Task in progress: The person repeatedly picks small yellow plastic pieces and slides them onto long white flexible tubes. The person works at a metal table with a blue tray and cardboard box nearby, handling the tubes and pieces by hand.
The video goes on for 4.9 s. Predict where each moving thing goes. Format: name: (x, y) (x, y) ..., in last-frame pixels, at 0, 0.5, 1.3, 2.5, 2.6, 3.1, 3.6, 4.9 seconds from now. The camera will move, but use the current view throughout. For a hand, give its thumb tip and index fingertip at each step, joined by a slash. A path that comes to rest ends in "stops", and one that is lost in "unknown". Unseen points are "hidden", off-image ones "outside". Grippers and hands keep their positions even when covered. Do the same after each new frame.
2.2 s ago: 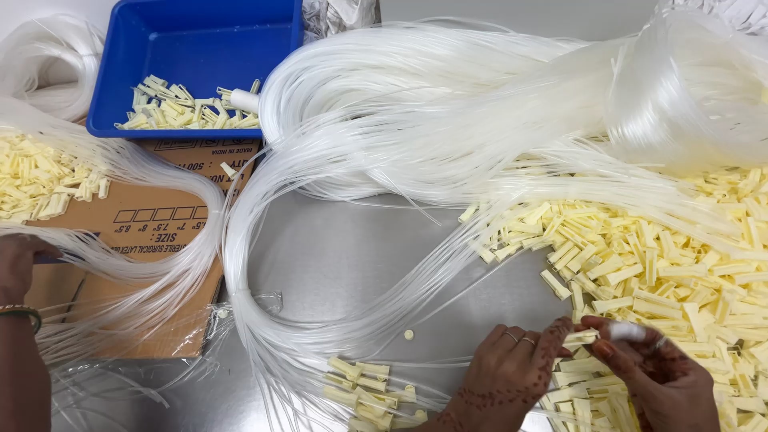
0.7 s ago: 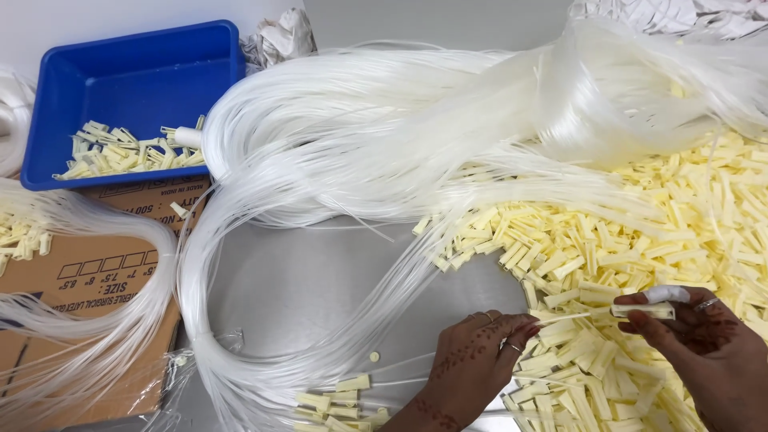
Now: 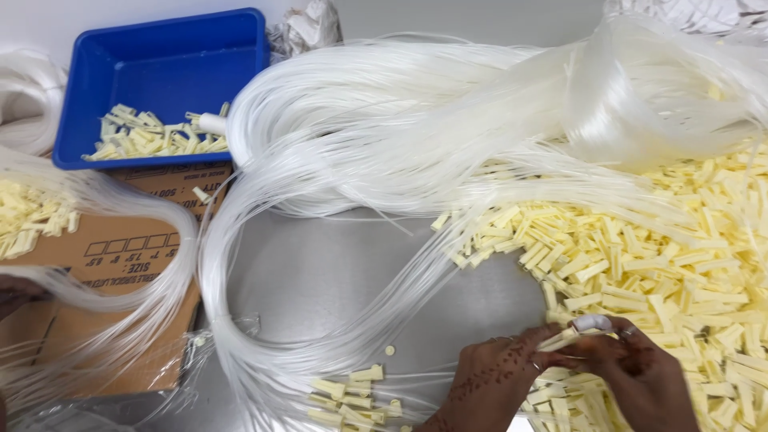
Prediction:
yellow plastic clamp: hidden hidden hidden (530, 309) (521, 309) (515, 318) (390, 354) hidden
white flexible tube: hidden hidden (421, 289) (390, 377) (396, 363) (400, 363) (302, 357) hidden
left hand: (545, 366)/(554, 329) (379, 369)/(379, 365) (416, 304)/(416, 293) (493, 331)/(498, 311) (485, 347)/(495, 304) (483, 348)/(485, 325) (392, 372)/(391, 354) (558, 323)/(548, 318)
right hand: (591, 348)/(587, 333) (578, 314)/(581, 291) (539, 278)/(537, 262) (540, 321)/(547, 305) (537, 316)/(541, 297) (550, 316)/(550, 302) (561, 353)/(556, 347) (677, 317)/(690, 304)

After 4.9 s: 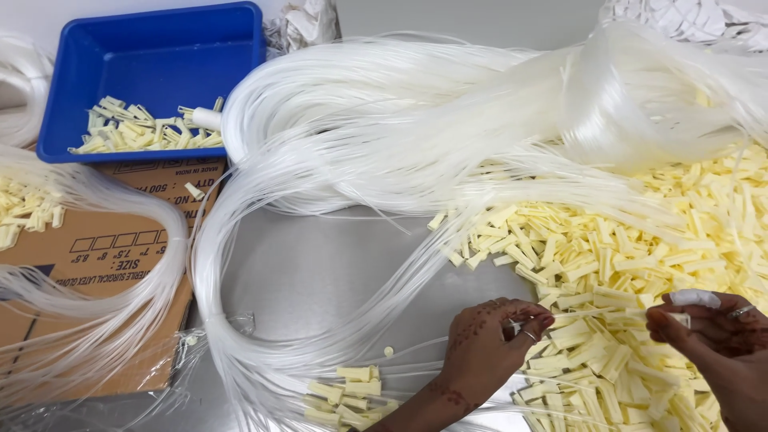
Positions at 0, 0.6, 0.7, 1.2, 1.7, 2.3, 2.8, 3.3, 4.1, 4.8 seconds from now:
yellow plastic clamp: (674, 320) (628, 317) (647, 309) (635, 315) (569, 330) hidden hidden hidden hidden hidden
yellow plastic clamp: hidden hidden hidden hidden hidden hidden (539, 316) (612, 317) (617, 326) (591, 324)
white flexible tube: hidden hidden hidden hidden hidden hidden (409, 287) (407, 349) (431, 356) (421, 363)
left hand: (554, 323)/(543, 318) (553, 325)/(547, 320) (553, 326)/(547, 321) (558, 343)/(558, 334) (558, 343)/(554, 310) (397, 351)/(402, 343) (399, 304)/(392, 299) (516, 326)/(520, 317) (547, 342)/(548, 325) (532, 351)/(545, 318)
right hand: (667, 317)/(678, 303) (634, 322)/(636, 307) (659, 310)/(667, 301) (646, 317)/(650, 305) (592, 337)/(601, 321) (572, 312)/(565, 290) (546, 330)/(548, 298) (615, 318)/(622, 303) (620, 316)/(646, 315) (610, 338)/(621, 329)

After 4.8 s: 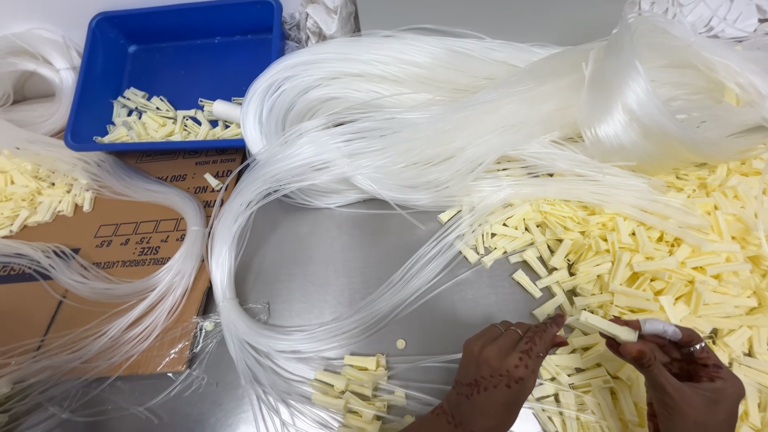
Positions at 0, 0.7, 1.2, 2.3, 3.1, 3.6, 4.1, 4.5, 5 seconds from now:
yellow plastic clamp: (608, 326) (618, 350) (586, 347) (586, 365) (583, 365) hidden hidden hidden hidden
yellow plastic clamp: hidden hidden hidden hidden hidden hidden (608, 307) (701, 335) (618, 335)
white flexible tube: hidden hidden hidden hidden hidden hidden (399, 327) (456, 344) (452, 355)
left hand: (547, 350)/(562, 317) (548, 348)/(553, 337) (543, 343)/(552, 336) (555, 371)/(553, 343) (561, 379)/(558, 350) (411, 356)/(413, 332) (498, 307)/(504, 295) (602, 344)/(596, 339) (572, 349)/(588, 328)
right hand: (628, 341)/(640, 332) (652, 355)/(661, 364) (610, 364)/(619, 352) (629, 358)/(615, 351) (609, 357)/(618, 342) (593, 306)/(605, 294) (605, 310)/(606, 293) (706, 332)/(729, 323) (603, 332)/(613, 339)

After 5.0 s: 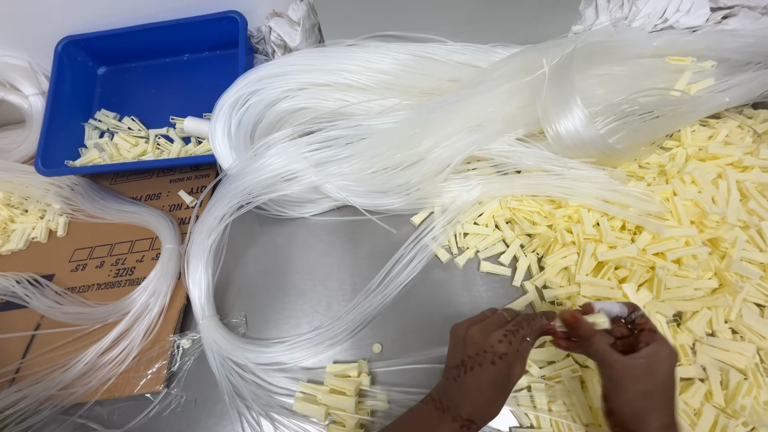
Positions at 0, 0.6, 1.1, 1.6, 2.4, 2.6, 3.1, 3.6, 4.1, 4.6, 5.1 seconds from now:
yellow plastic clamp: (583, 323) (554, 322) hidden hidden hidden hidden hidden hidden hidden hidden hidden
yellow plastic clamp: hidden hidden hidden hidden (486, 279) (506, 283) (636, 298) (597, 318) (552, 318) (408, 344) hidden
white flexible tube: hidden hidden hidden hidden (412, 266) (419, 266) (395, 346) (397, 353) (399, 358) (298, 351) hidden
tied bundle of white tubes: (206, 322) (206, 322) (206, 322) (203, 331) (192, 314) stops
left hand: (535, 338)/(547, 317) (539, 336)/(539, 306) (467, 348)/(479, 345) (228, 340)/(181, 330) (408, 293)/(401, 286) (413, 292)/(406, 285) (517, 335)/(513, 323) (521, 348)/(519, 335) (508, 340)/(515, 304) (389, 349)/(392, 333) (412, 314)/(403, 301)
right hand: (569, 321)/(580, 327) (585, 330)/(593, 329) (593, 313)/(588, 313) (414, 385)/(402, 380) (496, 283)/(496, 267) (513, 296)/(517, 270) (626, 291)/(659, 278) (592, 312)/(605, 308) (542, 323)/(569, 306) (608, 340)/(599, 336) (476, 281)/(494, 264)

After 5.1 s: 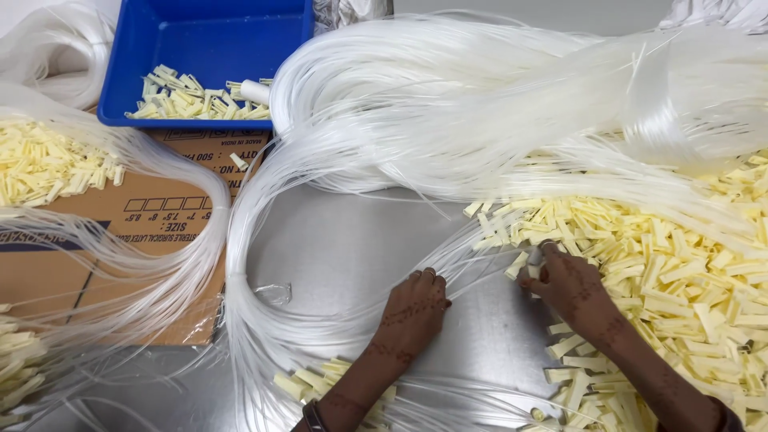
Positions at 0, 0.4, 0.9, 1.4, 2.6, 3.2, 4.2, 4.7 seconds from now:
yellow plastic clamp: hidden (539, 308) (607, 323) (670, 318) (543, 352) hidden hidden hidden
yellow plastic clamp: hidden hidden hidden hidden (523, 270) (523, 281) (622, 320) (554, 340)
white flexible tube: (456, 276) (459, 295) (442, 331) (438, 338) (400, 356) hidden hidden hidden
white flexible tube: hidden hidden hidden hidden hidden (483, 285) (433, 344) (417, 341)
left hand: (447, 305)/(439, 291) (443, 307)/(435, 296) (573, 330)/(573, 309) (575, 328)/(573, 322) (515, 362)/(519, 343) (478, 308)/(463, 296) (562, 344)/(565, 333) (533, 345)/(539, 331)
right hand: (519, 280)/(540, 265) (540, 319)/(547, 293) (632, 328)/(636, 315) (685, 319)/(704, 311) (606, 357)/(597, 351) (542, 288)/(510, 273) (618, 322)/(630, 312) (593, 345)/(594, 337)

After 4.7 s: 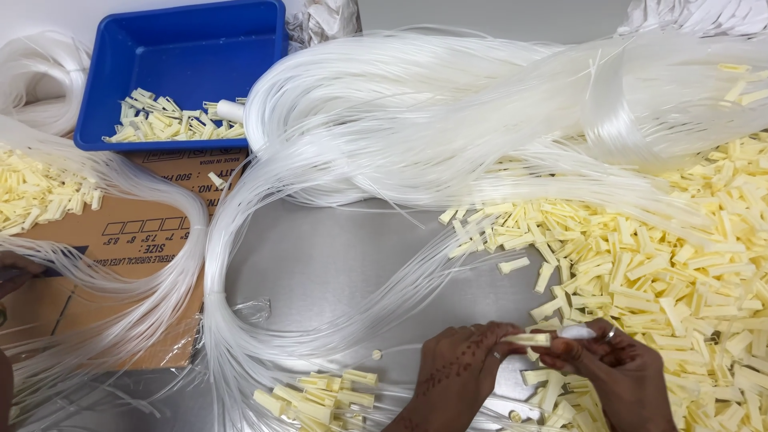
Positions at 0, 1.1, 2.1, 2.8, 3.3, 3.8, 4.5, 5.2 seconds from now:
yellow plastic clamp: hidden (560, 283) (568, 298) hidden hidden (381, 358) (381, 358) hidden
yellow plastic clamp: hidden hidden hidden hidden (548, 288) (618, 295) (566, 316) (394, 397)
white flexible tube: hidden hidden hidden hidden (384, 336) (411, 337) (417, 350) hidden
left hand: (509, 346)/(515, 331) (500, 312)/(505, 307) (515, 337)/(519, 319) (412, 330)/(409, 331) (473, 313)/(476, 308) (535, 325)/(535, 316) (532, 346)/(542, 316) (400, 355)/(396, 334)
right hand: (570, 342)/(571, 333) (571, 295)/(581, 281) (582, 305)/(585, 291) (560, 303)/(561, 294) (548, 306)/(551, 286) (631, 300)/(641, 287) (585, 317)/(592, 300) (613, 316)/(610, 305)

